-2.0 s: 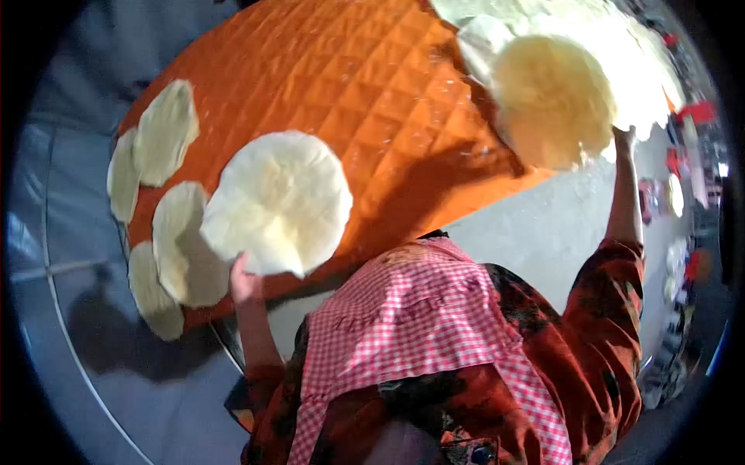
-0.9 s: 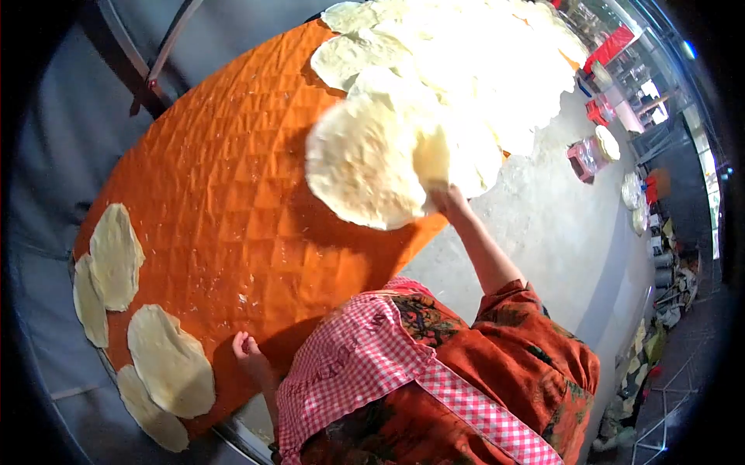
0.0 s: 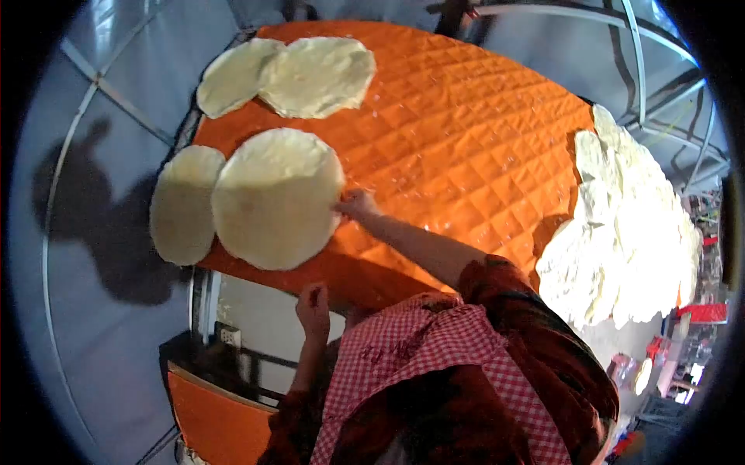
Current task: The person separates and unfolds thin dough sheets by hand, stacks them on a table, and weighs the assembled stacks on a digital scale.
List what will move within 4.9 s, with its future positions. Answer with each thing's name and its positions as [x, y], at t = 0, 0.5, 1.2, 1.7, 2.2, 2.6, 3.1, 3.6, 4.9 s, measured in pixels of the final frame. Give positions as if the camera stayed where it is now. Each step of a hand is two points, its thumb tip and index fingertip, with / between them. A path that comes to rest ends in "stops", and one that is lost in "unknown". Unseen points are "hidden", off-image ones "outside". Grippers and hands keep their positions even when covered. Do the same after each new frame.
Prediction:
stack of round dough sheets: [277, 199] [376, 138] [423, 195] [427, 195] [427, 195] [470, 178] [427, 216] [429, 214] [439, 219]
left hand: [321, 289]/[320, 285] [294, 238]/[304, 224] [368, 218]/[400, 216] [374, 214]/[407, 213] [386, 212]/[387, 203] [362, 205]/[384, 201] [366, 217]/[393, 211] [370, 227]/[394, 223] [401, 247]/[401, 236]
right hand: [331, 207]/[337, 204] [349, 115]/[345, 109] [415, 238]/[409, 235] [402, 235]/[402, 233] [373, 214]/[385, 193] [458, 145]/[443, 137] [416, 261]/[417, 230] [403, 256]/[411, 229] [420, 250]/[418, 236]

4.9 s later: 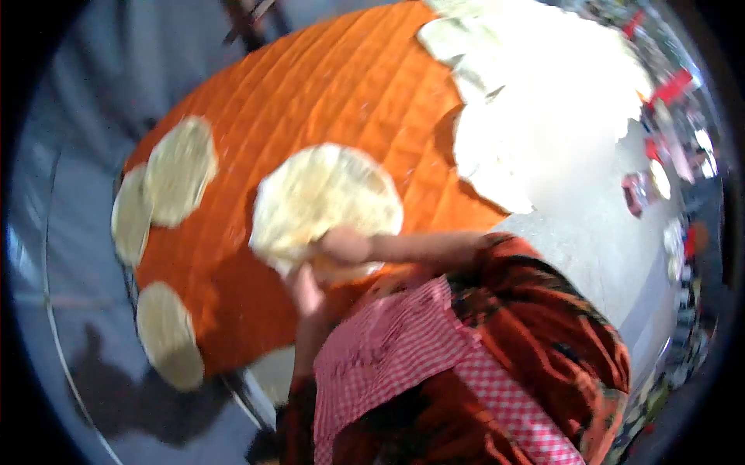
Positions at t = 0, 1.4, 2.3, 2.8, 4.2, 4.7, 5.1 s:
stack of round dough sheets: [327, 209] [298, 212] [422, 51] [422, 51] hidden hidden hidden
stack of round dough sheets: [180, 170] [180, 170] [180, 170] [175, 171] [241, 238] [258, 232] [251, 257]
left hand: [304, 260]/[302, 250] [267, 271]/[258, 270] [266, 244]/[247, 249] [265, 243]/[247, 248] [225, 284]/[233, 268] [242, 286]/[245, 277] [207, 311]/[216, 297]
right hand: [313, 253]/[308, 241] [344, 206]/[315, 178] [360, 86]/[358, 86] [198, 155]/[204, 154] [250, 278]/[248, 271] [244, 292]/[243, 285] [466, 171]/[469, 176]

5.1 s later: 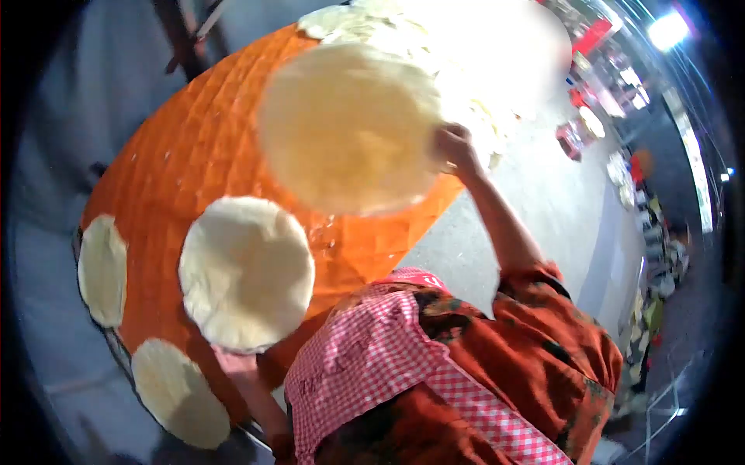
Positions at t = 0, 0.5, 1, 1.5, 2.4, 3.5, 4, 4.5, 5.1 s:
stack of round dough sheets: [247, 273] [236, 278] [237, 281] [248, 291] [250, 278] [257, 260] [254, 257] [255, 256] [260, 255]
thin round dough sheet: [352, 130] [416, 168] [416, 168] [416, 168] hidden hidden hidden hidden hidden
thin round dough sheet: hidden hidden hidden [244, 259] [405, 175] stops
thin round dough sheet: hidden hidden hidden hidden [352, 78] [354, 52] stops
left hand: [219, 342]/[222, 326] [218, 334]/[218, 315] [237, 330]/[224, 317] [242, 338]/[237, 331] [228, 340]/[213, 344] [236, 289]/[254, 268] [243, 282]/[251, 269] [257, 279]/[246, 272] [259, 299]/[261, 295]
right hand: [442, 137]/[444, 141] [283, 307]/[270, 286] [259, 320]/[253, 311] [245, 235]/[240, 230] [354, 46]/[353, 49] [272, 297]/[254, 276] [269, 290]/[254, 276] [265, 283]/[255, 273] [265, 279]/[263, 272]

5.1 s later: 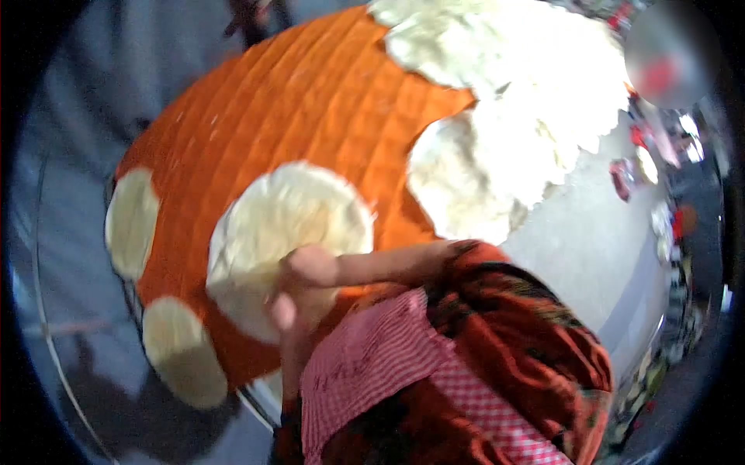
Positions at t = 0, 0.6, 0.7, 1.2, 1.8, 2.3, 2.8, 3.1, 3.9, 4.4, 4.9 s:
stack of round dough sheets: [291, 242] [285, 252] [287, 256] [259, 288] [260, 274] [266, 261] [254, 292] [254, 283] [379, 107] [369, 119] [369, 119]
stack of round dough sheets: [184, 351] [184, 351] [184, 351] [184, 351] [184, 351] [184, 351] [184, 351] [184, 351] [184, 351] [184, 354] [110, 353]
thin round dough sheet: hidden hidden hidden hidden hidden hidden [328, 56] [383, 54] [383, 54] hidden hidden
left hand: [280, 285]/[284, 280] [271, 317]/[260, 306] [267, 307]/[259, 296] [256, 347]/[259, 347] [266, 336]/[262, 326] [264, 322]/[261, 313] [260, 349]/[254, 341] [255, 343]/[241, 335] [266, 312]/[240, 310] [249, 357]/[247, 355] [160, 391]/[161, 375]
right hand: [291, 270]/[290, 262] [495, 101]/[515, 90] [441, 139]/[449, 116] [233, 245]/[232, 242] [279, 340]/[270, 320] [270, 324]/[273, 311] [391, 42]/[400, 44] [367, 103]/[366, 90] [442, 104]/[453, 90] [203, 325]/[204, 317] [100, 353]/[98, 346]

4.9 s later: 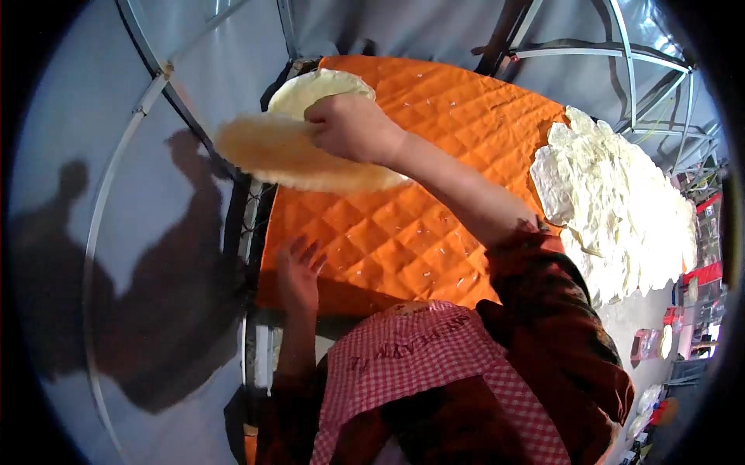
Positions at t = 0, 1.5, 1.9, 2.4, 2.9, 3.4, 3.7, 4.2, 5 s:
stack of round dough sheets: [305, 155] [392, 210] [397, 219] [344, 233] [348, 233] [425, 206] [491, 116] [537, 135] [537, 135]
thin round dough sheet: hidden hidden hidden [486, 175] [547, 215] stops
left hand: [282, 251]/[296, 237] [364, 239]/[371, 229] [355, 248]/[353, 243] [302, 283]/[298, 272] [305, 283]/[301, 269] [382, 219]/[380, 205] [351, 223]/[345, 216] [369, 228]/[362, 217] [368, 227]/[358, 215]
right hand: [319, 135]/[319, 129] [393, 245]/[389, 241] [398, 237]/[393, 235] [539, 203]/[538, 207] [595, 235]/[606, 232] [405, 232]/[403, 218] [548, 119]/[545, 119] [489, 137]/[486, 141] [341, 71]/[342, 66]

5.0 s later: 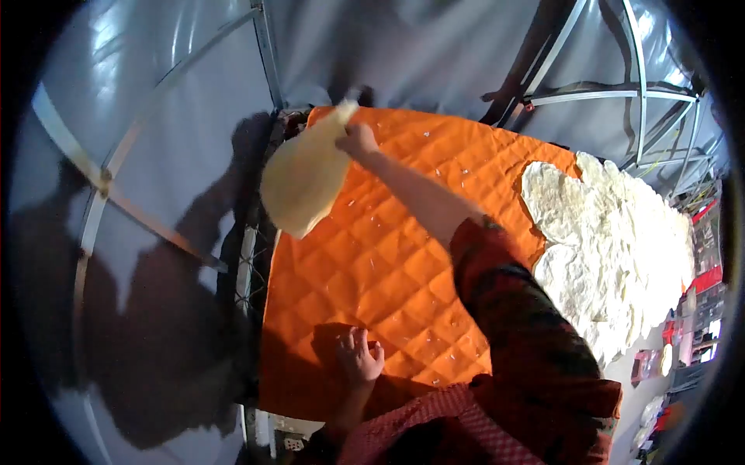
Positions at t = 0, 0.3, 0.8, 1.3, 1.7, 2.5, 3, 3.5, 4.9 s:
stack of round dough sheets: [306, 174] [303, 221] [397, 337] [401, 342] [407, 338] [361, 341] [373, 354] [373, 349] [364, 348]
left hand: [377, 344]/[365, 331] [335, 326]/[345, 314] [352, 374]/[371, 351] [340, 378]/[365, 357] [371, 378]/[365, 362] [296, 383]/[313, 366] [328, 385]/[339, 365] [336, 380]/[337, 368] [335, 405]/[322, 378]
right hand: [338, 145]/[339, 136] [377, 274]/[354, 261] [375, 387]/[376, 355] [402, 363]/[398, 357] [378, 407]/[382, 374] [554, 360]/[569, 352] [347, 410]/[349, 374] [373, 375]/[372, 365] [365, 403]/[360, 385]

